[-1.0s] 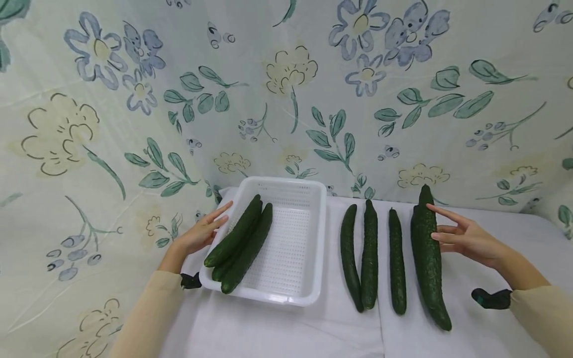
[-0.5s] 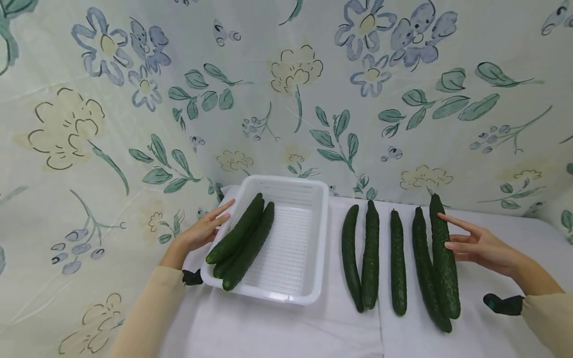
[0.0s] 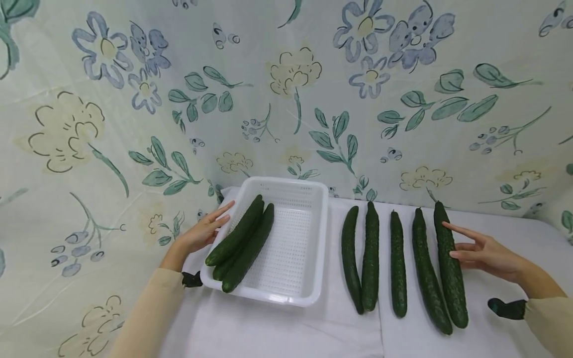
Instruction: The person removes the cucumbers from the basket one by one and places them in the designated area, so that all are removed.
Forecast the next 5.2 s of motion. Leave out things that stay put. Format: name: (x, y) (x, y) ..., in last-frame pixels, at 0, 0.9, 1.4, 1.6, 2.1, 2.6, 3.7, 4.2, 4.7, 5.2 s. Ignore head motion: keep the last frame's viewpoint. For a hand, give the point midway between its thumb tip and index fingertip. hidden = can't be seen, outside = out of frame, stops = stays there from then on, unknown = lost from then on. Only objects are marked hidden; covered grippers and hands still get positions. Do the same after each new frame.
right hand: (456, 239) (453, 241) (449, 242) (451, 243) (449, 244) (451, 243) (417, 202) (382, 190) (340, 186) (305, 188)

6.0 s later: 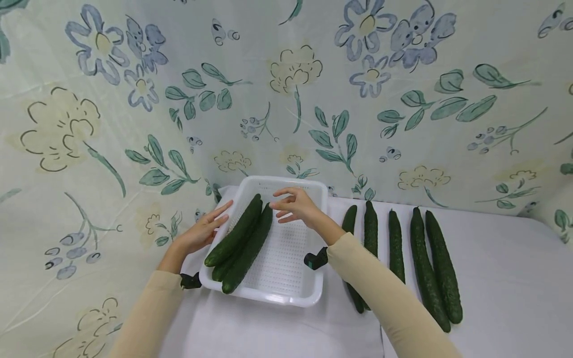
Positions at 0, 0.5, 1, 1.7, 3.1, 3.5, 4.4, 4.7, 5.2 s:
long dark green cucumber: (251, 250) (251, 250) (251, 250) (250, 249) (260, 240) (264, 240) (284, 242) (296, 242) (314, 247)
right hand: (276, 201) (266, 219) (264, 222) (259, 229) (268, 217) (273, 215) (291, 212) (302, 210) (319, 210)

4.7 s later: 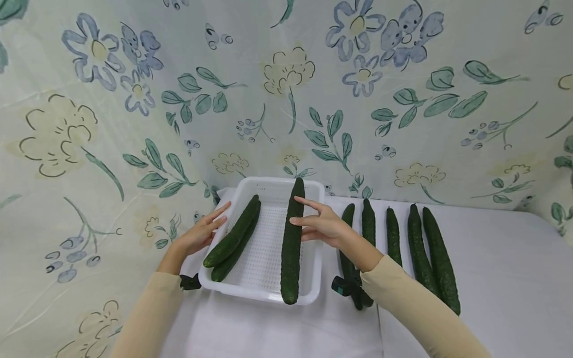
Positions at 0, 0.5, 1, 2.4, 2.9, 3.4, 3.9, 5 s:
long dark green cucumber: (292, 241) (310, 245) (332, 250) (387, 252) (406, 255) (423, 255) (434, 256) (463, 261)
right hand: (298, 209) (314, 209) (336, 214) (394, 219) (412, 222) (431, 225) (443, 225) (469, 229)

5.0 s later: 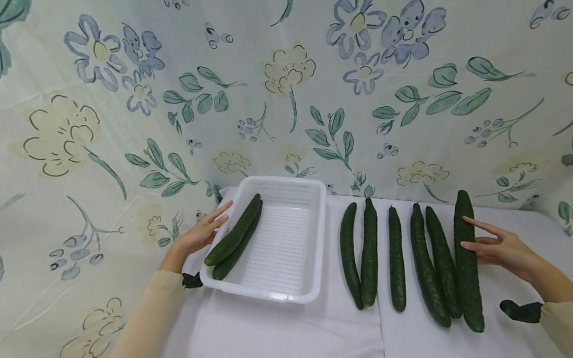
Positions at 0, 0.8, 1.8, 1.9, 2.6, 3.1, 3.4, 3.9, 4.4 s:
long dark green cucumber: (466, 261) (474, 264) (469, 262) (470, 263) (463, 264) (435, 247) stops
right hand: (473, 229) (472, 234) (469, 236) (468, 237) (467, 234) (466, 211) (447, 201) (408, 192) (362, 188)

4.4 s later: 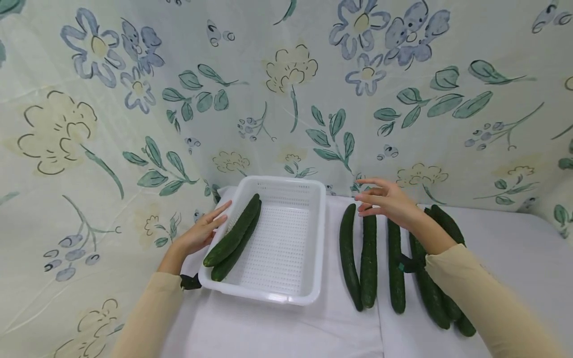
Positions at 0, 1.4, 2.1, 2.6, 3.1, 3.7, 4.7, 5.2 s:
thick green cucumber: (235, 233) (235, 233) (235, 233) (235, 233) (236, 233) (237, 232) (242, 222) (256, 218)
right hand: (363, 189) (290, 198) (259, 204) (247, 210) (245, 213) (245, 213) (251, 200) (263, 195)

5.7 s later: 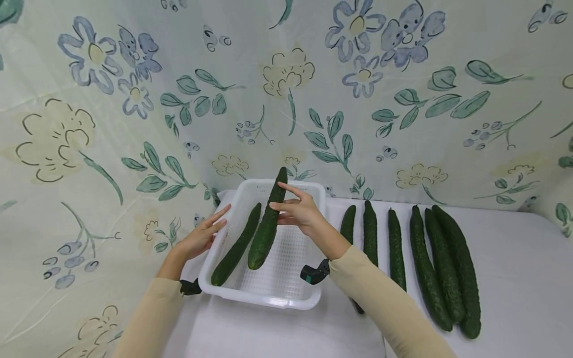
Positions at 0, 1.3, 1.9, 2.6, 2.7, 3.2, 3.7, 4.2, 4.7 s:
thick green cucumber: (270, 219) (321, 238) (339, 250) (374, 257) (379, 258) (411, 261) (435, 263) (459, 265) (478, 267)
right hand: (280, 194) (328, 209) (345, 218) (379, 225) (384, 226) (416, 228) (443, 232) (465, 235) (483, 236)

